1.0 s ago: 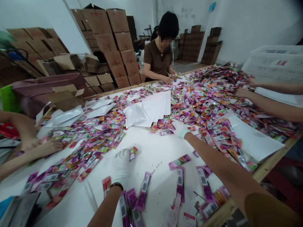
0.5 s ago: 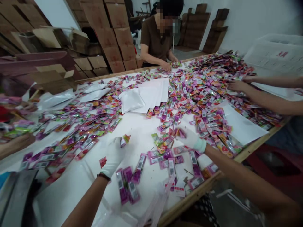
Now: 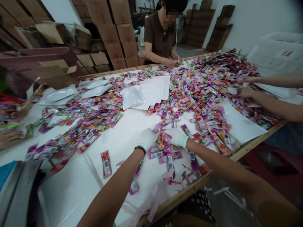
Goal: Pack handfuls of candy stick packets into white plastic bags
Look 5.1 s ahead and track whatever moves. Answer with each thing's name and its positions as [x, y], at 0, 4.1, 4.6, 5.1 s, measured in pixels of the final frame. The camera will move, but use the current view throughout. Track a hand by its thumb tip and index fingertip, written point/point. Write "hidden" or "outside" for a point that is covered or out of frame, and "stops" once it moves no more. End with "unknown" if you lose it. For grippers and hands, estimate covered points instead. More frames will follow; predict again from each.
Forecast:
handful of colorful candy stick packets: [159, 134] [145, 148] [142, 150] [140, 156]
left hand: [159, 133]/[154, 135] [148, 143]/[148, 143] [146, 146]/[147, 146] [127, 159]/[128, 153]
right hand: [166, 140]/[162, 136] [163, 127]/[164, 123] [157, 141]/[156, 136] [137, 162]/[140, 162]

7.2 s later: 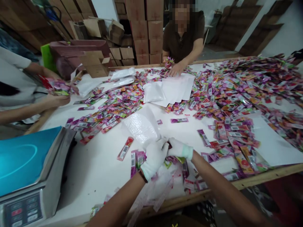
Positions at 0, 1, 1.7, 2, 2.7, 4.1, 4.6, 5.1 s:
handful of colorful candy stick packets: [171, 164] [171, 164] [171, 164] [171, 164] [165, 148] [157, 133] [160, 91] hidden
white plastic bag: [143, 126] [136, 133] [134, 134] [133, 135] [134, 134] [147, 135] [157, 106] [162, 108]
left hand: [165, 143]/[167, 142] [159, 146]/[160, 143] [156, 147]/[157, 142] [157, 147]/[158, 142] [158, 144]/[158, 140] [146, 128]/[150, 128] [143, 97]/[136, 108] unknown
right hand: [162, 146]/[162, 141] [172, 124]/[173, 122] [169, 120]/[170, 115] [153, 127]/[155, 124] [169, 143]/[169, 140] [170, 129]/[168, 130] [167, 99]/[166, 97] [176, 113]/[171, 100]

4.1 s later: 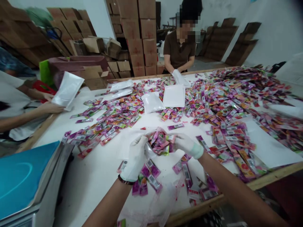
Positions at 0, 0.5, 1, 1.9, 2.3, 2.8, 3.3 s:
handful of colorful candy stick packets: [159, 141] [162, 104] hidden hidden hidden hidden hidden
white plastic bag: [149, 144] [157, 115] [160, 116] [155, 139] [152, 137] [155, 134] [156, 134]
left hand: [148, 138]/[151, 137] [145, 109]/[139, 119] unknown
right hand: [170, 137]/[168, 137] [166, 109]/[165, 106] [176, 121]/[170, 109] [170, 158]/[167, 159] [168, 161]/[168, 161] [169, 161]/[168, 160] unknown

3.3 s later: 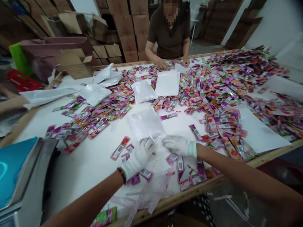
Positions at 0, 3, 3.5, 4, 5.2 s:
white plastic bag: [147, 126] [93, 79] stops

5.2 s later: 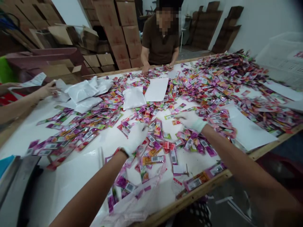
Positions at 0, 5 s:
left hand: [146, 128]/[149, 130] [145, 140]/[145, 137]
right hand: [179, 119]/[175, 119] [158, 133]/[160, 129]

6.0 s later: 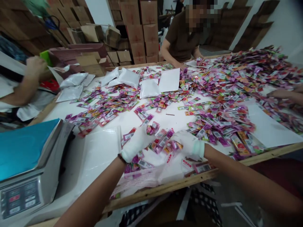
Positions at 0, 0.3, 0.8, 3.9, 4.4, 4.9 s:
handful of colorful candy stick packets: [152, 129] [158, 141] [160, 136] [164, 146] [159, 147] [159, 146]
white plastic bag: [101, 156] [101, 156] [101, 156] [141, 129] [135, 128] [130, 126]
left hand: [156, 137]/[152, 135] [153, 144]/[155, 143] [156, 138]/[154, 134] [158, 137]/[162, 138] unknown
right hand: [176, 148]/[171, 144] [171, 145]/[163, 141] [169, 148]/[164, 142] [173, 153]/[167, 138] [161, 150]/[159, 140] [158, 148]/[156, 142]

